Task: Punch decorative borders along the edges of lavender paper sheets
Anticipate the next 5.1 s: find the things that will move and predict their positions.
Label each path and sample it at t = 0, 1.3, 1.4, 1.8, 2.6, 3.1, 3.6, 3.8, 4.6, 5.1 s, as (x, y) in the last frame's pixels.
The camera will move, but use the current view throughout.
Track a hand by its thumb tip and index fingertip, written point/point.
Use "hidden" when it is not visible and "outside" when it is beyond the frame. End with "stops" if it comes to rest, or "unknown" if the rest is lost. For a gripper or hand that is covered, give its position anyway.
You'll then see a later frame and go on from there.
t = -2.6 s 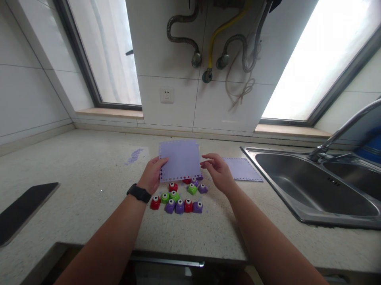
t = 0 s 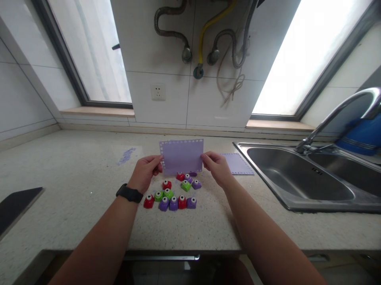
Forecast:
lavender paper sheet with punched border: (182, 157) (182, 162) (183, 162) (184, 160) (181, 159) (183, 160) (182, 159) (182, 158) (183, 158) (186, 147)
left hand: (164, 156)/(164, 161) (164, 157)/(157, 165) (165, 157)/(158, 165) (170, 164)/(169, 164) (170, 162)/(171, 160) (170, 162)/(169, 155) (171, 162)/(170, 157) (172, 165)/(172, 156) (171, 166)/(171, 155) (165, 158)/(163, 148)
right hand: (202, 155)/(201, 161) (202, 156)/(204, 164) (203, 155)/(204, 163) (204, 154)/(205, 162) (199, 158)/(200, 162) (199, 158)/(201, 149) (197, 162)/(196, 153) (197, 162)/(197, 151) (198, 161)/(198, 153) (197, 161)/(212, 142)

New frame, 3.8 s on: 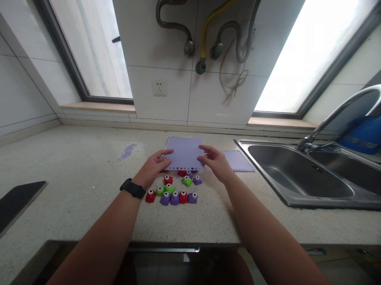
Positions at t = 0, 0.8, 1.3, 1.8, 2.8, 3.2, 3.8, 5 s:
lavender paper sheet with punched border: (184, 154) (184, 154) (187, 143) (185, 150) (183, 147) (184, 148) (183, 148) (182, 152)
left hand: (174, 161)/(174, 152) (173, 162)/(173, 151) (167, 154)/(165, 144) (178, 160)/(179, 161) (172, 159)/(173, 160) (172, 159)/(172, 163) (175, 162)/(176, 164) (178, 169)/(179, 173)
right hand: (199, 158)/(199, 148) (200, 157)/(199, 149) (199, 157)/(213, 138) (193, 159)/(205, 142) (195, 158)/(195, 155) (197, 156)/(196, 156) (199, 154)/(197, 156) (199, 155)/(198, 159)

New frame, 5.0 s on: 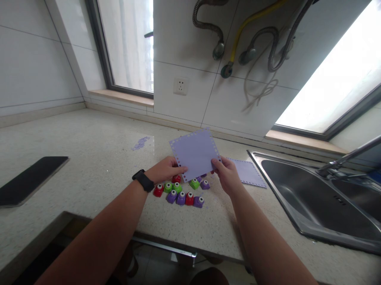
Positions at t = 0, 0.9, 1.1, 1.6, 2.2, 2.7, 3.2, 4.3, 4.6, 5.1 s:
lavender paper sheet with punched border: (195, 154) (195, 153) (195, 152) (198, 157) (196, 154) (192, 148) (188, 142) stops
left hand: (189, 170)/(189, 174) (186, 165)/(180, 173) (185, 165)/(179, 173) (185, 168)/(181, 176) (184, 165)/(179, 173) (183, 161)/(177, 170) (181, 157)/(178, 168) (183, 159)/(183, 169) stops
right hand: (212, 160)/(211, 164) (222, 156)/(215, 159) (227, 155)/(219, 151) (225, 160)/(219, 150) (226, 159)/(218, 152) (226, 159)/(219, 153) (223, 160)/(217, 153) (207, 170)/(200, 165) (201, 178)/(191, 168) (202, 177)/(191, 168)

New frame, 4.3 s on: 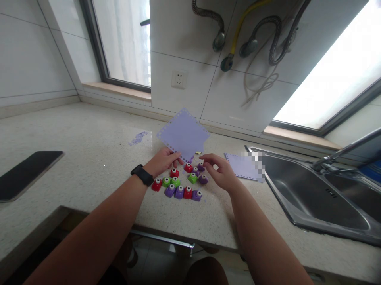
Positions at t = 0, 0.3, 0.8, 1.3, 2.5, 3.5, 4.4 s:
purple craft punch: (203, 179) (203, 179) (203, 179) (203, 179) (203, 179) (200, 164) (204, 170)
right hand: (205, 165)/(199, 160) (200, 172)/(189, 162) (200, 172)/(189, 163) (209, 165)/(198, 163) (206, 168)/(203, 170) (198, 170)/(199, 165) (202, 175)/(205, 174)

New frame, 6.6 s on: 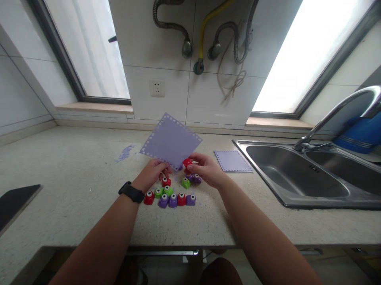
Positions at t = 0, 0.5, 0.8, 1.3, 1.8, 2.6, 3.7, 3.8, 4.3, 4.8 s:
lavender paper sheet with punched border: (171, 142) (169, 148) (163, 142) (160, 140) (161, 136) (161, 135) (133, 147) (130, 147) (128, 152) (132, 153)
left hand: (170, 165)/(170, 173) (173, 166)/(168, 176) (171, 161)/(166, 175) (170, 158)/(166, 174) (169, 157)/(166, 174) (170, 158)/(164, 176) (165, 159)/(168, 171) stops
right hand: (187, 168)/(185, 159) (188, 163)/(186, 163) (194, 156)/(191, 153) (191, 156)/(191, 153) (188, 156)/(187, 155) (185, 163)/(185, 159) (183, 173)/(184, 159) (183, 174)/(184, 161) stops

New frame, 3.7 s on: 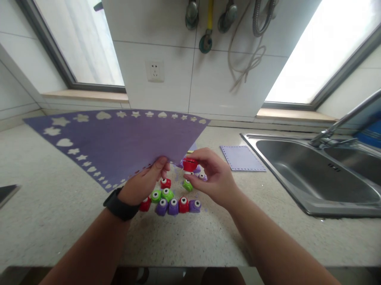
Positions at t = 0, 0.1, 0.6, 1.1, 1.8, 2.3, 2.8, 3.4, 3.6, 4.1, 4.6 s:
lavender paper sheet with punched border: (122, 142) (118, 143) (115, 149) (119, 150) (160, 135) (166, 137) (171, 139) (171, 141) (172, 140) stops
red craft punch: (190, 165) (190, 167) (190, 168) (189, 167) (187, 171) (185, 168) (183, 171) (182, 175) stops
left hand: (163, 158)/(168, 171) (163, 157)/(168, 171) (163, 158)/(168, 172) (165, 160)/(167, 175) (170, 161)/(162, 175) (172, 163)/(168, 172) (174, 162)/(167, 177) (175, 164)/(170, 176) (175, 164)/(171, 176) (175, 164)/(169, 179) (176, 164)/(168, 180)
right hand: (186, 177)/(188, 160) (185, 178)/(187, 162) (185, 179)/(186, 163) (184, 178)/(186, 164) (185, 166)/(185, 173) (187, 160)/(187, 171) (182, 167)/(183, 174) (180, 170)/(182, 176) (179, 170)/(180, 176) stops

